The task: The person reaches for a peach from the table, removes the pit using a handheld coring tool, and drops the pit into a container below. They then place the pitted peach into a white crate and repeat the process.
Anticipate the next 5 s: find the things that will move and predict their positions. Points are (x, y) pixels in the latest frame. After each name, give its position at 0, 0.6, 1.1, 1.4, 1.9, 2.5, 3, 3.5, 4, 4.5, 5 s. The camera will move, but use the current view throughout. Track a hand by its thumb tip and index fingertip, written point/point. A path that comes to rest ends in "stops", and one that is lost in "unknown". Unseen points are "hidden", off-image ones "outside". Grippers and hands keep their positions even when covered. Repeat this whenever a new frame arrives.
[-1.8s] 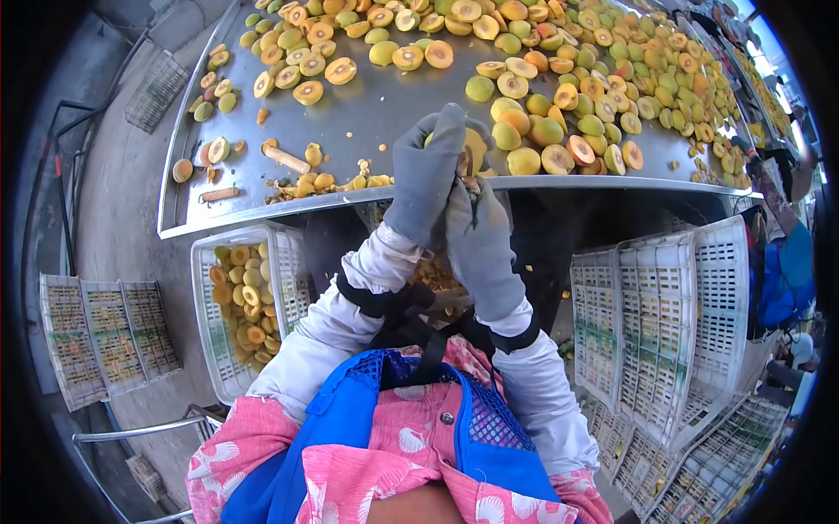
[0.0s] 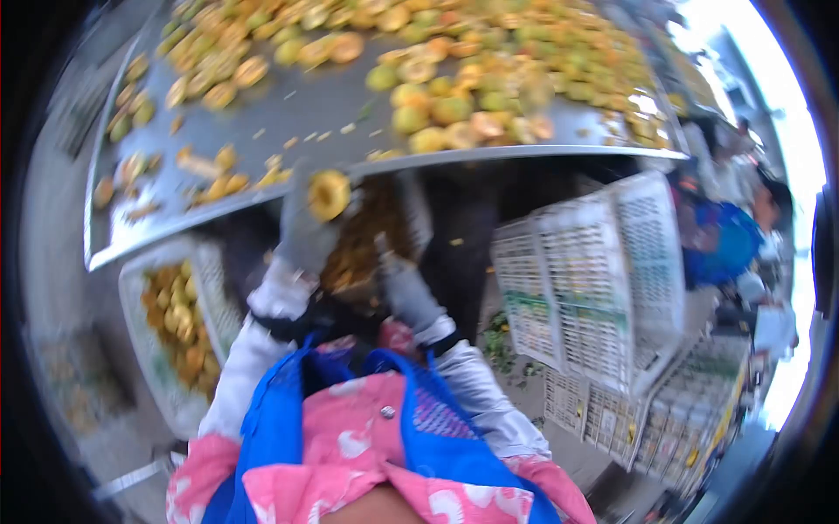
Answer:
metal loop coring tool: (383, 246) (294, 233) (303, 251) (353, 242) (364, 200) (350, 155) (374, 171) (365, 179) (359, 187) (359, 188) (367, 236)
yellow peach half: (328, 195) (290, 213) (314, 224) hidden hidden hidden hidden hidden hidden hidden hidden
orange peach half: (248, 71) (248, 71) (248, 71) (248, 71) (264, 71) (343, 133) (367, 144) (361, 162) (356, 159) (371, 174) (321, 182)
left hand: (344, 191)/(333, 165) (245, 186)/(303, 183) (277, 186)/(336, 206) (187, 251)/(181, 252) (266, 75)/(263, 57) (330, 126)/(345, 110) (336, 120)/(364, 106) (353, 133)/(373, 125) (334, 116)/(354, 125) (358, 124)/(384, 151) (280, 150)/(327, 153)
right hand: (386, 247)/(374, 269) (295, 250)/(300, 265) (317, 259)/(325, 295) (344, 257)/(353, 267) (356, 214)/(361, 227) (335, 177)/(337, 173) (361, 192)/(353, 186) (351, 196)/(359, 179) (342, 200)/(351, 187) (364, 192)/(354, 245) (370, 247)/(369, 265)

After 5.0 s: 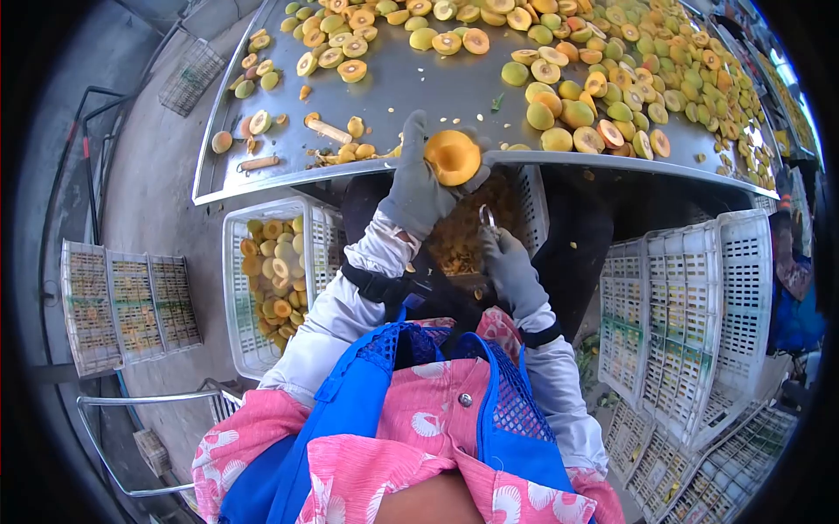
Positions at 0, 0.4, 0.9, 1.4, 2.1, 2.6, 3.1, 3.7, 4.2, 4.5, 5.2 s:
metal loop coring tool: (488, 219) (492, 196) (521, 159) (496, 134) (501, 167) (496, 166) (484, 200) (510, 175) (499, 148) (497, 168) (505, 190)
orange peach half: (447, 43) (447, 43) (461, 48) (489, 113) (505, 138) (506, 157) hidden hidden hidden hidden hidden
orange peach half: (476, 41) (476, 41) (476, 41) (476, 41) (476, 41) (476, 41) (476, 41) (487, 51) (495, 130) (501, 147) (507, 171)
left hand: (416, 120)/(462, 130) (308, 159)/(307, 156) (464, 57)/(453, 41) (469, 81)/(502, 97) (488, 103)/(508, 119) (505, 132)/(522, 147) (290, 186)/(290, 188) (486, 55)/(489, 36) (482, 111)/(504, 112) (481, 116)/(510, 123) (502, 150)/(522, 149)
right hand: (490, 229)/(485, 247) (485, 207)/(482, 222) (509, 170)/(509, 178) (488, 147)/(482, 152) (485, 169)/(477, 177) (513, 175)/(491, 206) (488, 202)/(473, 232) (508, 183)/(504, 203) (489, 161)/(488, 168) (485, 183)/(493, 188) (496, 199)/(483, 233)

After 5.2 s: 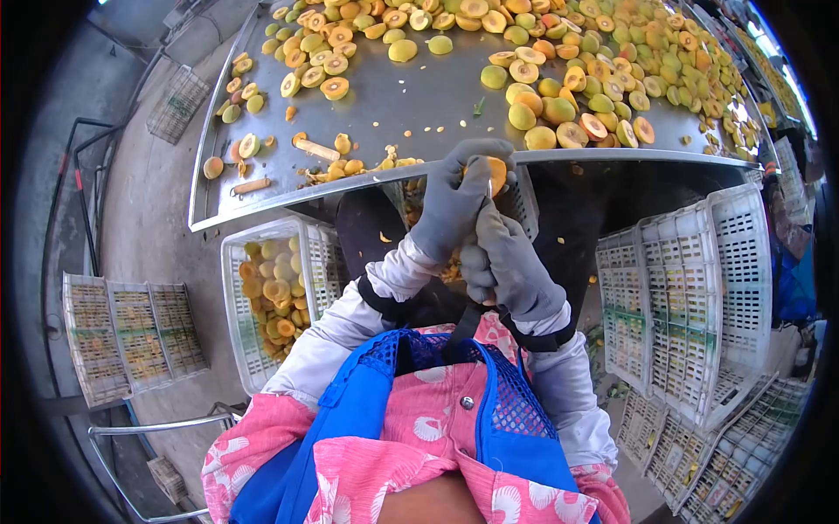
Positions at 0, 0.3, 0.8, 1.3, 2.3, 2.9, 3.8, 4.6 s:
metal loop coring tool: (490, 193) (482, 192) (482, 209) (538, 158) (483, 190) (490, 197) (498, 199) (510, 197)
yellow peach half: (540, 139) (540, 139) (540, 139) (510, 116) (482, 166) (491, 171) (498, 190) hidden
left hand: (483, 154)/(503, 151) (464, 152)/(503, 163) (371, 161)/(365, 142) (520, 110)/(518, 109) (458, 139)/(490, 148) (474, 133)/(501, 144) (507, 164)/(514, 185) (459, 103)/(459, 79)
right hand: (482, 202)/(472, 236) (500, 199)/(479, 241) (488, 219)/(478, 247) (533, 168)/(522, 187) (464, 210)/(460, 208) (474, 204)/(467, 198) (508, 202)/(492, 241) (514, 202)/(501, 229)

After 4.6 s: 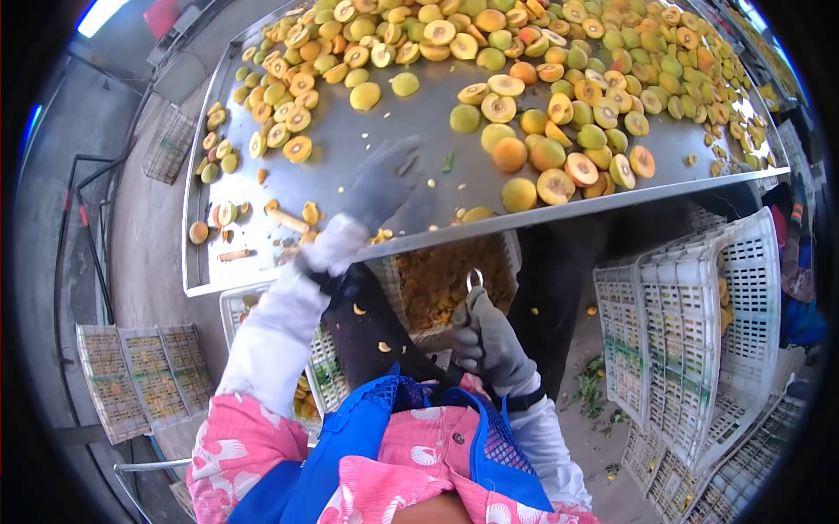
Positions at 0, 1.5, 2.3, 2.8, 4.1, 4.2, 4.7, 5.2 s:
metal loop coring tool: (475, 284) (428, 327) (439, 302) (527, 256) (450, 320) (456, 322) (441, 334) (484, 291)
green-skinned peach half: (464, 118) (437, 311) hidden hidden hidden hidden hidden hidden
orange-blushed peach half: (509, 153) (509, 153) (509, 153) (512, 159) (457, 288) (463, 285) (444, 297) hidden
left hand: (418, 170)/(416, 139) (403, 275)/(451, 272) (288, 282)/(276, 270) (497, 167)/(521, 146) (439, 273)/(462, 272) (449, 274)/(461, 268) (422, 275)/(456, 285) (420, 217)/(417, 183)
right hand: (480, 290)/(464, 321) (424, 339)/(416, 372) (453, 301)/(438, 340) (531, 268)/(510, 291) (450, 325)/(435, 365) (456, 327)/(437, 367) (470, 332)/(450, 375) (496, 291)/(474, 326)

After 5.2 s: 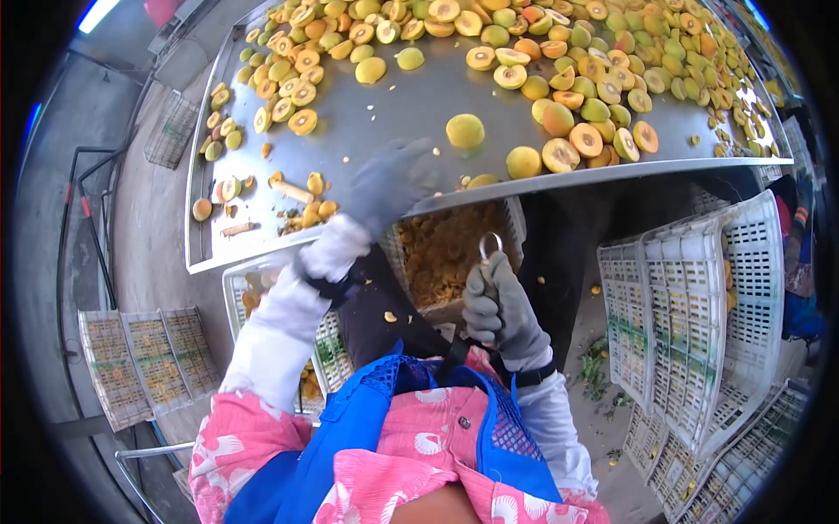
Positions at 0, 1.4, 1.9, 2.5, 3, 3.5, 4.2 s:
metal loop coring tool: (490, 252) (427, 281) (419, 292) (419, 269) (419, 215) (379, 227) (396, 283)
yellow-green peach half: (464, 131) (406, 242) (432, 267) hidden hidden hidden hidden
orange peach half: (303, 122) (303, 122) (303, 122) (303, 122) (337, 121) (350, 224) (378, 268)
left hand: (426, 180)/(422, 147) (409, 228)/(420, 228) (405, 232)/(451, 249) (276, 252)/(277, 248) (339, 114)/(333, 118) (354, 202)/(369, 193) (357, 232)/(391, 234)
right hand: (502, 253)/(480, 288) (425, 284)/(411, 332) (437, 289)/(415, 335) (436, 268)/(420, 305) (425, 223)/(414, 253) (376, 248)/(377, 251) (383, 283)/(383, 297)

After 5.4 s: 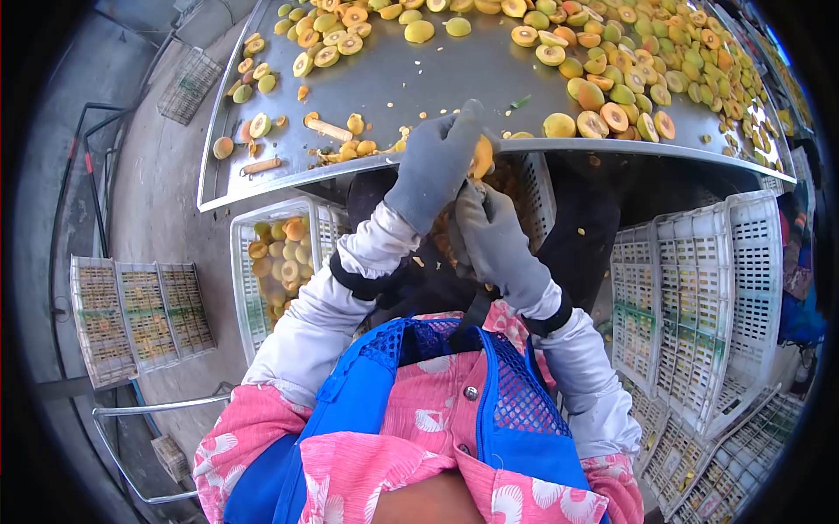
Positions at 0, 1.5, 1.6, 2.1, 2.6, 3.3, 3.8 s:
metal loop coring tool: (475, 186) (470, 202) (465, 199) (506, 163) (476, 107) (470, 142) (475, 148)
yellow peach half: (418, 31) (418, 31) (418, 31) (426, 30) (462, 93) (461, 119) (485, 137)
left hand: (477, 108)/(489, 140) (295, 213)/(293, 214) (280, 196)/(275, 192) (433, 33)/(424, 10) (429, 57)/(476, 72) (446, 95)/(467, 94) (464, 113)/(501, 112)
right hand: (466, 175)/(461, 213) (482, 203)/(468, 237) (475, 197)/(462, 231) (505, 178)/(498, 191) (468, 124)/(472, 144) (459, 159)/(455, 168) (490, 151)/(467, 207)

